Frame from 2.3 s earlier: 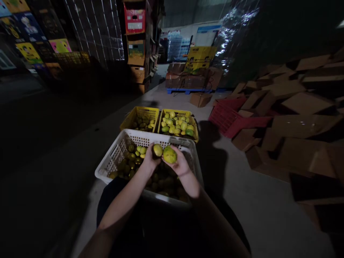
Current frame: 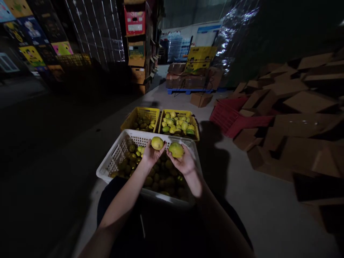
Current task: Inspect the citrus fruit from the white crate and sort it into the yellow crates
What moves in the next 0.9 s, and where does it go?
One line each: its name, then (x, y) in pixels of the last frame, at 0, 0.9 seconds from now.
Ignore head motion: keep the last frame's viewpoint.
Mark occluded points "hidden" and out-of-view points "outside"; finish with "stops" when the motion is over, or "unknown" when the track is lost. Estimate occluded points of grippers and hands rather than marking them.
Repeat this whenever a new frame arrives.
small yellow-green citrus fruit: (157, 143) (151, 148)

